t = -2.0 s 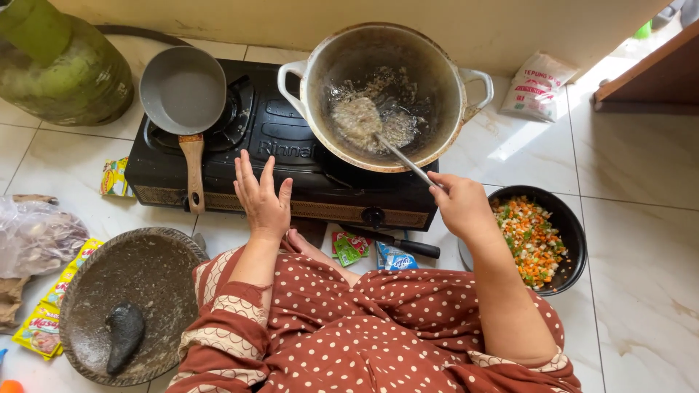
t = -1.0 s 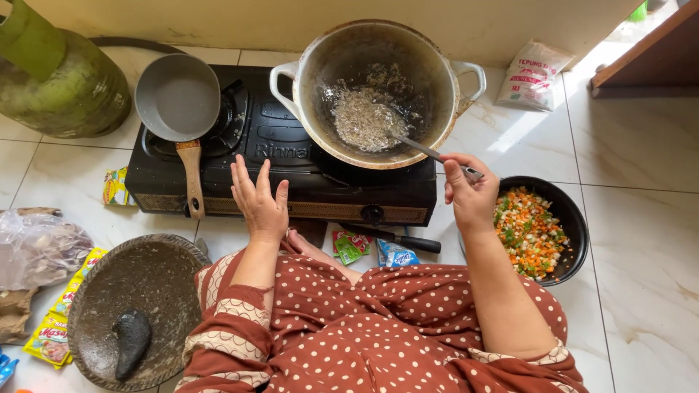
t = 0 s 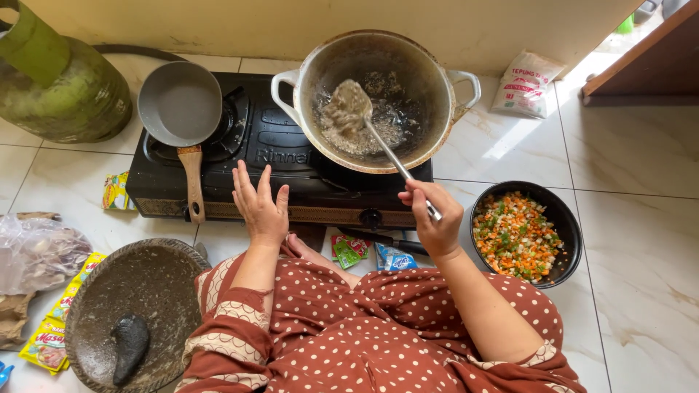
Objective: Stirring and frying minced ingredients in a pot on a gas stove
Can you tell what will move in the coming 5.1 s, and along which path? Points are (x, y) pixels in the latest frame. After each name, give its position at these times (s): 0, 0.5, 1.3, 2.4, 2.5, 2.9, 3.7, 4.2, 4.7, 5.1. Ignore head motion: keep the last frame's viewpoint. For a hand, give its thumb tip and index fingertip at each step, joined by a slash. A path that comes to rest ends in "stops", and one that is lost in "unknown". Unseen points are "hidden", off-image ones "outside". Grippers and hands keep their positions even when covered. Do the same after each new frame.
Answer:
long-handled metal spatula: (369, 126) (391, 123) (378, 135) (380, 131) (372, 143) (396, 123) (366, 141) (378, 131) (395, 125) (399, 151)
right hand: (418, 188)/(406, 180) (412, 185)/(405, 176) (415, 168)/(407, 164) (408, 166)/(401, 160) (418, 165)/(407, 166) (420, 164)/(415, 156) (417, 165)/(408, 165) (405, 168)/(402, 161) (412, 168)/(413, 161) (446, 169)/(440, 175)

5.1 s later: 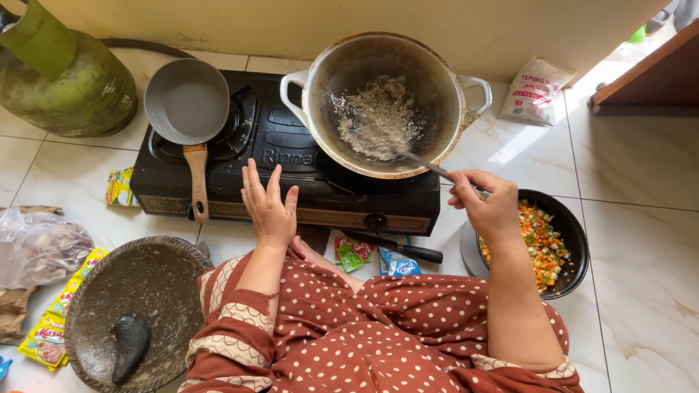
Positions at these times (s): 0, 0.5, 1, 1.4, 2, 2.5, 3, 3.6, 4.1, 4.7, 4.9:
long-handled metal spatula: (407, 154) (394, 156) (378, 141) (396, 115) (390, 139) (396, 118) (408, 115) (438, 130) (427, 134) (377, 152) (409, 135)
right hand: (455, 173)/(449, 179) (442, 181)/(434, 179) (434, 175)/(424, 168) (427, 190)/(418, 178) (434, 188)/(425, 181) (421, 177)/(415, 166) (440, 181)/(433, 170) (455, 188)/(449, 180) (442, 189)/(436, 181) (411, 205)/(403, 197) (426, 187)/(419, 181)

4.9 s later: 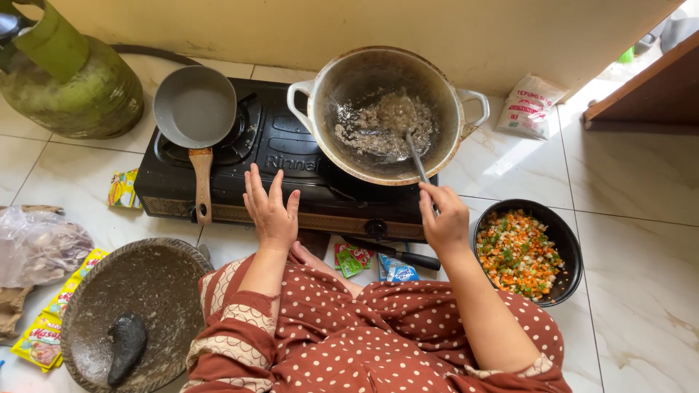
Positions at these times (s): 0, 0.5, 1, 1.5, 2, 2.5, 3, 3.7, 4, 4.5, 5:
long-handled metal spatula: (410, 140) (419, 163) (384, 164) (372, 154) (381, 142) (399, 133) (415, 160) (398, 133) (382, 159) (395, 153) (405, 125)
right hand: (426, 191)/(419, 185) (454, 186)/(446, 185) (446, 188)/(436, 190) (409, 194)/(402, 190) (404, 185)/(400, 181) (412, 180)/(410, 175) (446, 183)/(442, 185) (416, 180)/(412, 176) (434, 190)/(425, 190) (435, 179)/(422, 175) (417, 202)/(410, 190)

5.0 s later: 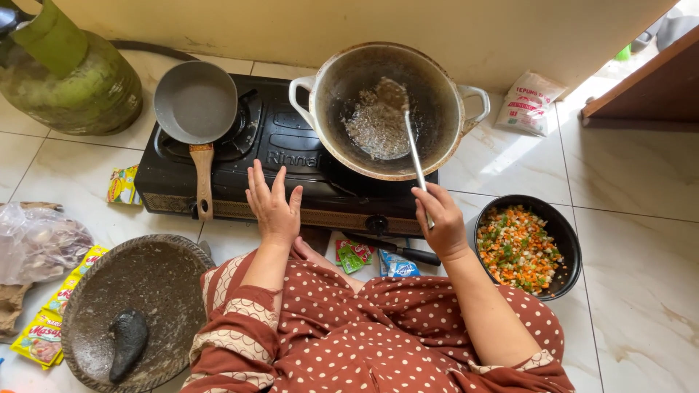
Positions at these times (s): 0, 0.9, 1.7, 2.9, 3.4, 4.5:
long-handled metal spatula: (407, 122) (418, 124) (388, 130) (394, 150) (398, 150) (416, 122)
right hand: (419, 200)/(412, 188) (448, 181)/(438, 175) (486, 185)/(466, 179) (472, 182)/(455, 180) (480, 178)/(461, 176) (442, 183)/(436, 174)

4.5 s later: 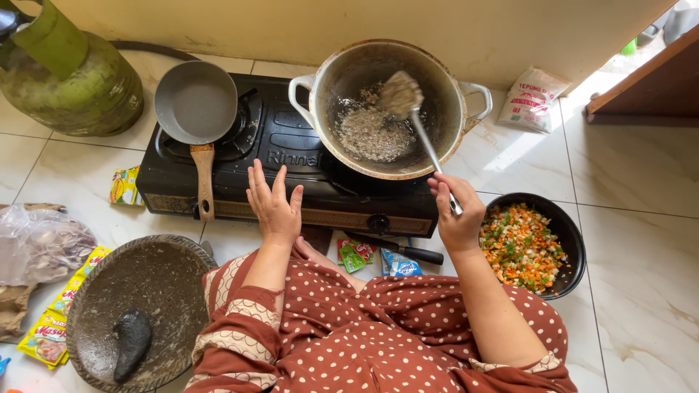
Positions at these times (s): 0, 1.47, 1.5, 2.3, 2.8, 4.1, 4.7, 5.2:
long-handled metal spatula: (416, 120) (395, 137) (395, 139) (410, 129) (406, 121) (415, 138) (387, 126) (404, 110)
right hand: (442, 181)/(436, 173) (443, 167)/(431, 156) (438, 170)/(427, 159) (434, 155)/(442, 162) (440, 157)/(438, 152) (454, 165)/(455, 166) (438, 168)/(428, 154) (466, 177)/(445, 159)

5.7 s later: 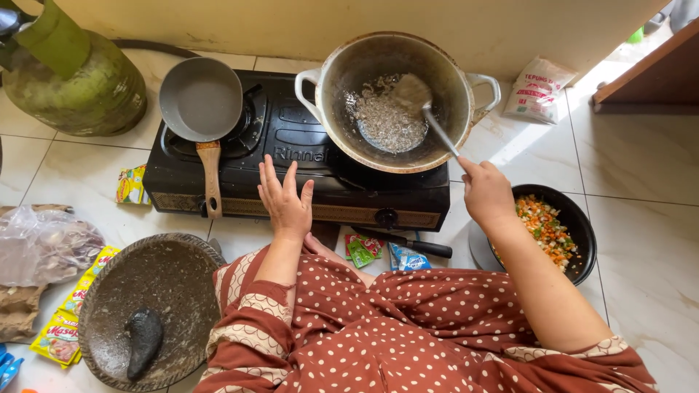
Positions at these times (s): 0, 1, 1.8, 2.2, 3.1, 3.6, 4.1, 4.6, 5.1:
long-handled metal spatula: (428, 115) (396, 118) (435, 106) (456, 109) (438, 111) (406, 128) (399, 129) (408, 121) (390, 141)
right hand: (467, 176)/(461, 160) (476, 165)/(458, 150) (471, 168)/(460, 149) (486, 181)/(482, 160) (471, 169)/(464, 156) (462, 177)/(452, 164) (463, 176)/(454, 165) (470, 172)/(461, 160) (460, 190)/(448, 178)

